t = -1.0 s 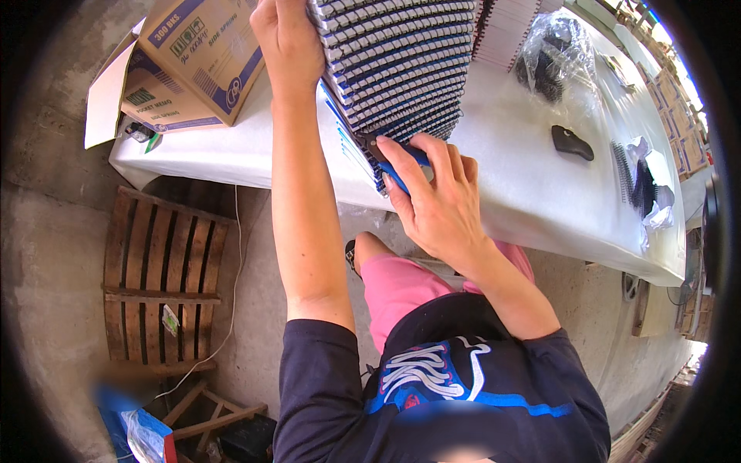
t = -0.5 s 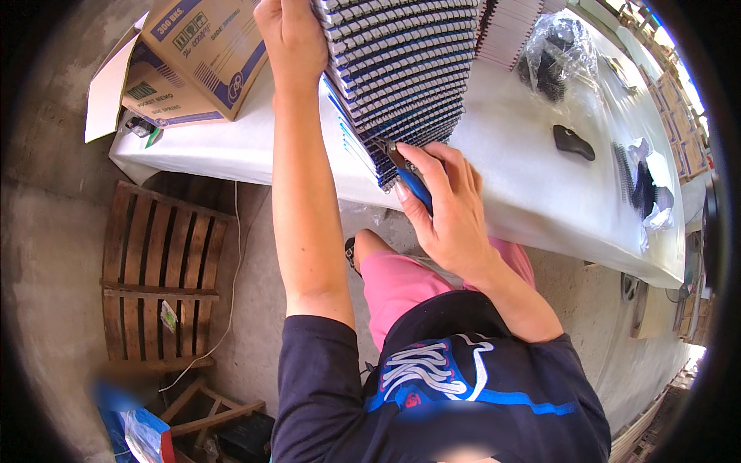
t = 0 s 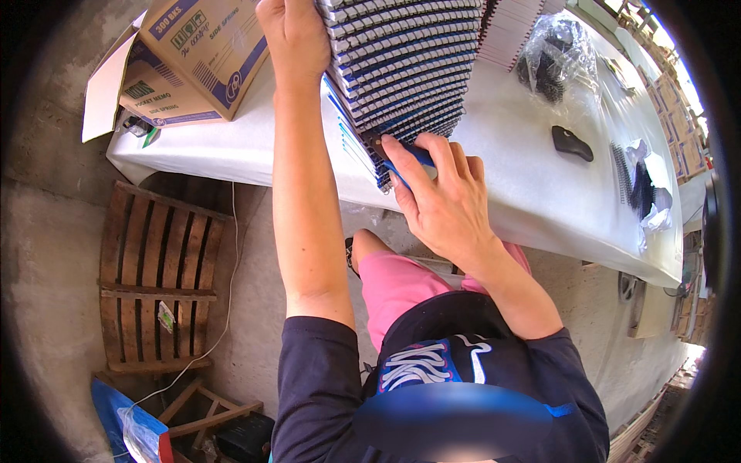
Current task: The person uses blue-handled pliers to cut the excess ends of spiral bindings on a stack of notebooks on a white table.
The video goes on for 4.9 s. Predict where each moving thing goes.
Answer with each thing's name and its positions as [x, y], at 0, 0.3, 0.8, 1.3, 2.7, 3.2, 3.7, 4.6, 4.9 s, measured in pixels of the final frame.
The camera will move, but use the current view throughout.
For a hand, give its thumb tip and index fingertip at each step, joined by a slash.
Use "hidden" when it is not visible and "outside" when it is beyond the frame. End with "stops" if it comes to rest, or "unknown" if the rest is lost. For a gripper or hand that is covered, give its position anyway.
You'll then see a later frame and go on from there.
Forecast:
blue-handled pliers: [397, 162] [396, 158] [395, 164] [402, 173] [407, 178] [401, 182] [394, 180] stops
right hand: [400, 186]/[388, 146] [404, 187]/[390, 144] [400, 185]/[387, 146] [399, 192]/[396, 152] [403, 197]/[403, 161] [389, 201]/[389, 162] [391, 198]/[390, 159] [396, 203]/[395, 163] [391, 207]/[387, 166]

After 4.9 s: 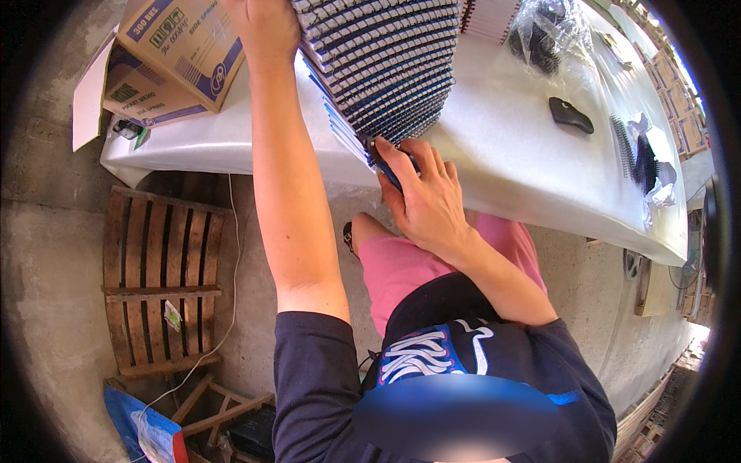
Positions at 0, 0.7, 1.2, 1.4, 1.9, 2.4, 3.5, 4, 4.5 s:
blue-handled pliers: [386, 163] [393, 160] [392, 156] [397, 152] [399, 150] [398, 152] [398, 156] stops
right hand: [384, 186]/[376, 143] [394, 180]/[389, 135] [396, 177]/[391, 136] [406, 164]/[405, 134] [406, 168]/[405, 128] [400, 163]/[403, 132] [392, 171]/[403, 131] [379, 175]/[390, 153] [394, 174]/[403, 135]

